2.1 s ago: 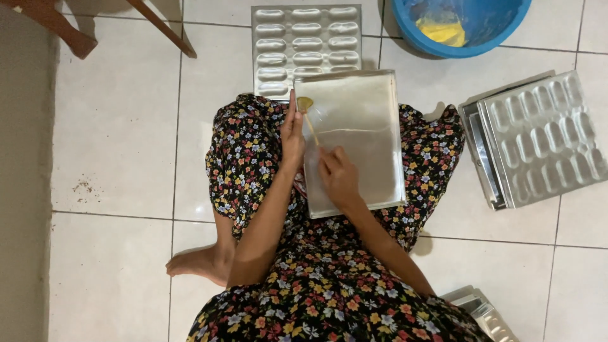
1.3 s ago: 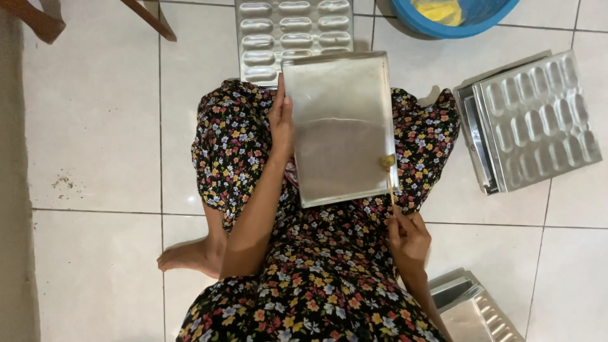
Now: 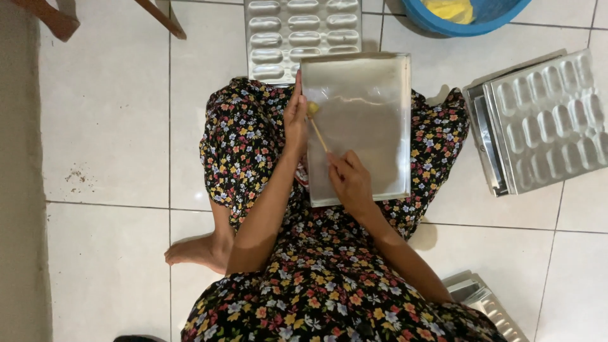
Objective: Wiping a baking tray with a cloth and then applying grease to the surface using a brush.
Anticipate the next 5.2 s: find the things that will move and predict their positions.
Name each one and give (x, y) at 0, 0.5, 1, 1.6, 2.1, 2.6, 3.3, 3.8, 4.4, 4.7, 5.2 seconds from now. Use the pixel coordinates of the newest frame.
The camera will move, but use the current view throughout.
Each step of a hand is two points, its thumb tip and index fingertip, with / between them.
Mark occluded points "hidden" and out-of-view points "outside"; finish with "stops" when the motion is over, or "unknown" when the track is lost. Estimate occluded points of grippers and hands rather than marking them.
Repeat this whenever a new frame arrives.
small wooden-handled grease brush: (318, 132) (330, 94) (330, 93) (335, 92) (319, 100) (344, 96) (340, 102) (369, 98) (369, 100) (363, 104) (380, 104)
right hand: (331, 164)/(327, 153) (341, 130)/(338, 117) (341, 128)/(338, 115) (347, 124)/(344, 115) (325, 136)/(323, 124) (352, 131)/(350, 118) (345, 135)/(343, 124) (373, 132)/(373, 120) (370, 134)/(369, 120) (368, 138)/(367, 126) (384, 138)/(380, 124)

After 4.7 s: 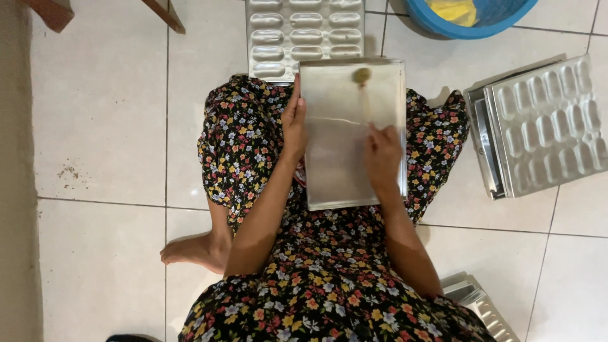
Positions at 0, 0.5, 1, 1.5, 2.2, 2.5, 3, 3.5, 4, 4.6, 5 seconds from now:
small wooden-handled grease brush: (365, 101) (382, 102) (368, 89) (403, 129) (403, 117) (370, 109) (343, 111) (347, 117) (321, 142) (320, 133) (336, 149)
right hand: (370, 135)/(369, 123) (385, 136)/(382, 122) (374, 120)/(372, 105) (404, 157)/(403, 147) (405, 141)/(403, 131) (369, 139)/(367, 132) (343, 147)/(342, 136) (349, 153)/(348, 139) (334, 174)/(327, 161) (329, 170)/(326, 156) (349, 179)/(345, 171)

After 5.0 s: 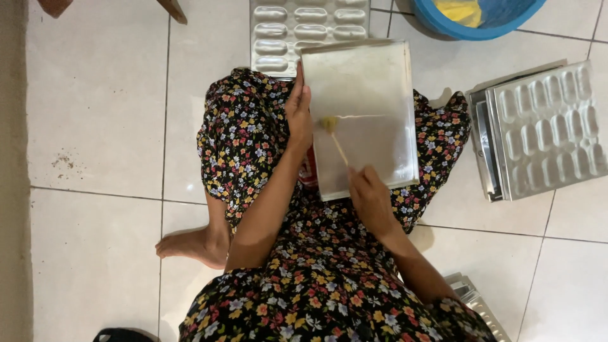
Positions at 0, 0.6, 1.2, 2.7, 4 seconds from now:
small wooden-handled grease brush: (338, 146) (347, 181) (356, 188) (383, 198) (408, 106)
right hand: (350, 177)/(346, 169) (362, 210)/(356, 199) (371, 225)/(368, 207) (397, 231)/(391, 218) (408, 132)/(405, 131)

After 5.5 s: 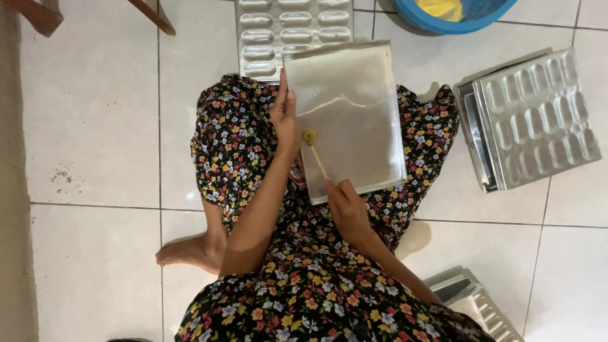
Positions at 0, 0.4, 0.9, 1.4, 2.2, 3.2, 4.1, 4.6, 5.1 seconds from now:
flat rectangular metal baking tray: (347, 122) (351, 130) (348, 128) (346, 126) (341, 128) (342, 105) (325, 87) (329, 102) (318, 105)
small wooden-handled grease brush: (318, 161) (310, 112) (315, 104) (314, 103) (312, 115) (296, 79) (330, 161) (336, 170) (362, 169)
left hand: (289, 92)/(280, 71) (296, 99)/(291, 77) (297, 100)/(285, 79) (289, 99)/(278, 78) (283, 96)/(277, 77) (281, 68)/(276, 47) (262, 53)/(251, 35) (270, 60)/(265, 43) (261, 58)/(263, 46)
right hand: (327, 192)/(322, 184) (320, 148)/(317, 135) (327, 139)/(324, 128) (325, 138)/(322, 127) (320, 152)/(318, 142) (308, 120)/(306, 101) (374, 158)/(353, 160) (368, 151)/(353, 156) (404, 152)/(380, 155)

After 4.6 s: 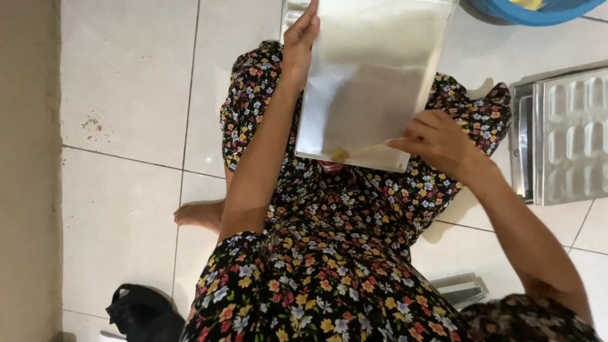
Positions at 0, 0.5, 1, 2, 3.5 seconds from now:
flat rectangular metal baking tray: (371, 78) (358, 78) (383, 101) (377, 87) (375, 82)
small wooden-handled grease brush: (366, 149) (392, 154) (386, 39) (435, 27) (421, 40)
left hand: (318, 21)/(316, 2) (309, 16)/(313, 4) (342, 43)/(343, 17) (316, 39)/(311, 17) (313, 47)/(302, 25)
right hand: (404, 135)/(387, 137) (440, 143)/(414, 142) (424, 66)/(408, 49) (450, 62)/(442, 48) (413, 82)/(416, 63)

